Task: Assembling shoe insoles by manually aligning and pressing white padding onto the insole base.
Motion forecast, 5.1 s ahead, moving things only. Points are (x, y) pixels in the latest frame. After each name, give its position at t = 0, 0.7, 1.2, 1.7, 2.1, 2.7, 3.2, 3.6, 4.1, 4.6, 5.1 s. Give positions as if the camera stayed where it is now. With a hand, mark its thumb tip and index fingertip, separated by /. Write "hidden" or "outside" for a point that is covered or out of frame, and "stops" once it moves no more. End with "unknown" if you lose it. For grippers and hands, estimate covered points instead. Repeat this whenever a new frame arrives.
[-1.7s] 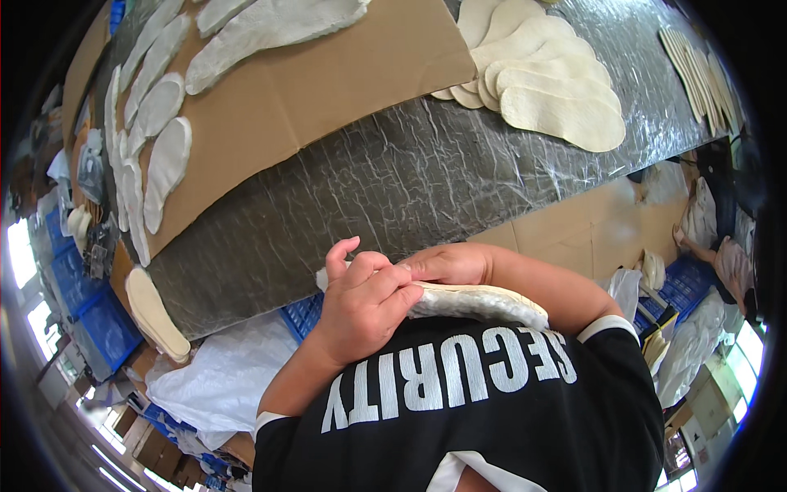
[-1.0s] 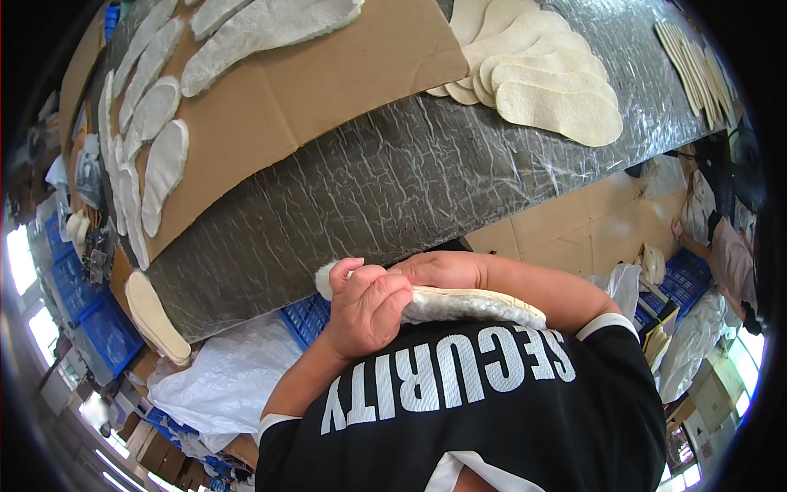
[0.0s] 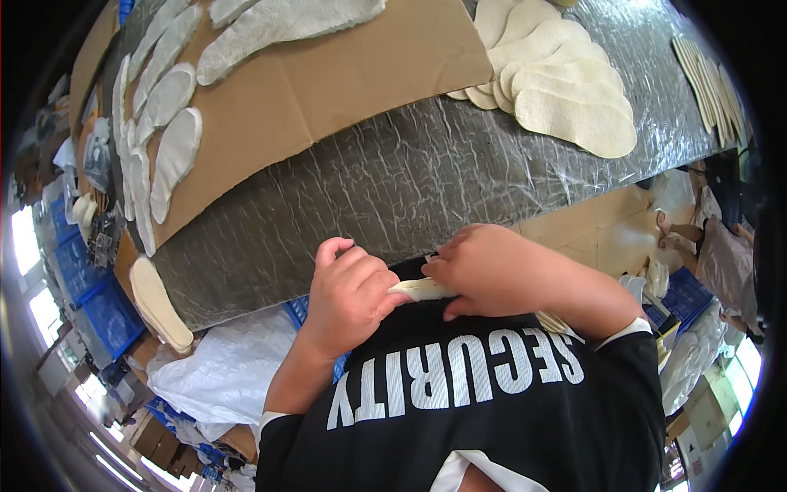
cream insole with fluffy white padding attached: (437, 289) (427, 274) (437, 252) (445, 253) (441, 262) (453, 248) (468, 257) (467, 249) (439, 259) (419, 264) (392, 273)
left hand: (407, 300)/(391, 287) (368, 290)/(359, 283) (397, 304)/(369, 274) (392, 297)/(369, 276) (408, 312)/(380, 275) (369, 302)/(334, 186) (416, 262)/(377, 229) (411, 251)/(384, 228) (358, 238)/(353, 227) (369, 262)/(362, 243) (353, 269)/(351, 254)
right hand: (451, 323)/(440, 286) (424, 292)/(431, 274) (430, 280)/(416, 261) (438, 276)/(425, 259) (442, 281)/(427, 265) (449, 222)/(443, 216) (424, 236)/(400, 250) (424, 231)/(399, 256) (431, 209)/(406, 230) (382, 237)/(383, 248) (363, 243)/(365, 253)

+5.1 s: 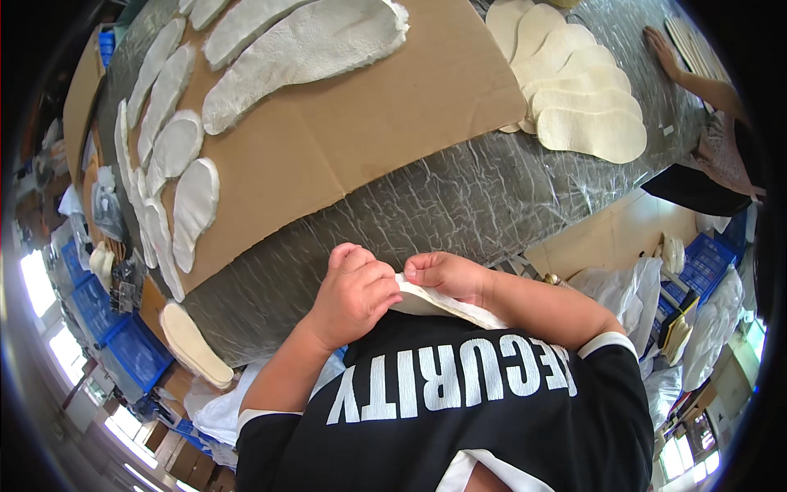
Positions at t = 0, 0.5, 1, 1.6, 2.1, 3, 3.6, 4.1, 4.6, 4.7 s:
cream insole with fluffy white padding attached: (433, 303) (417, 307) (412, 308) (423, 298) (419, 304) (424, 300) (422, 302) (431, 288) (434, 285) (435, 280)
left hand: (396, 304)/(393, 291) (382, 305)/(379, 284) (375, 313)/(369, 294) (381, 297)/(373, 285) (387, 309)/(382, 298) (389, 297)/(381, 294) (396, 294)/(390, 286) (402, 293)/(395, 281) (416, 290)/(409, 285) (421, 281)/(414, 276)
right hand: (401, 275)/(404, 285) (387, 285)/(391, 296) (386, 289)/(395, 301) (410, 316)/(398, 297) (396, 292)/(401, 301) (415, 306)/(406, 288) (412, 304)/(410, 290) (459, 285)/(447, 266) (459, 276)/(450, 256) (459, 273)/(453, 252)

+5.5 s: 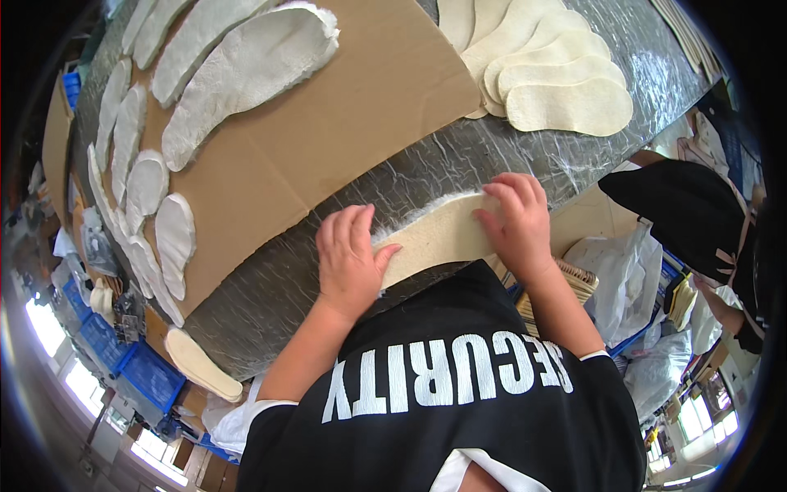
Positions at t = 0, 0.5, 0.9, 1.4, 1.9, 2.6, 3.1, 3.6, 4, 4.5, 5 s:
cream insole with fluffy white padding attached: (437, 236) (434, 230) (308, 307) (192, 365) stops
white insole-shaped padding: (175, 241) (175, 241) (175, 241) (175, 241) (189, 231) (270, 270) (344, 242) (385, 232) (392, 233) (410, 227) (414, 227)
white insole-shaped padding: (145, 187) (145, 187) (145, 187) (145, 187) (145, 187) (233, 215) (309, 200) (377, 181) (380, 172) (411, 179) (408, 193)
left hand: (397, 253)/(374, 212) (441, 272)/(428, 216) (313, 332)/(279, 320) (208, 324)/(191, 323) (191, 277)/(194, 272) (234, 302)/(230, 286) (265, 269)/(261, 249) (355, 221)/(323, 195) (366, 193)/(350, 171) (376, 201)/(365, 190) (335, 240)/(351, 218)
right hand: (477, 223)/(483, 191) (440, 267)/(437, 196) (487, 199)/(485, 164) (485, 192)/(486, 165) (205, 173)/(216, 168) (355, 203)/(359, 204) (408, 195)/(408, 196) (452, 206)/(452, 205) (461, 212)/(461, 212) (477, 204)/(472, 202) (482, 207)/(476, 203)

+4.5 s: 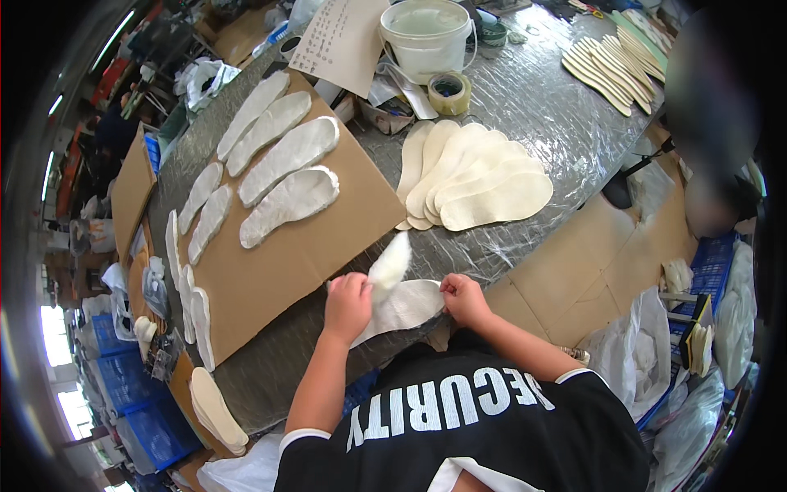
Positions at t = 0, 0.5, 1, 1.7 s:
white insole-shaped padding: (386, 271) (388, 283) (305, 279) (282, 288)
left hand: (366, 288)/(360, 280) (340, 314)/(351, 299) (269, 282)/(286, 274) (253, 292)/(244, 288)
right hand: (445, 295)/(441, 294) (446, 295)/(442, 292) (460, 291)/(455, 287) (456, 297)/(457, 290)

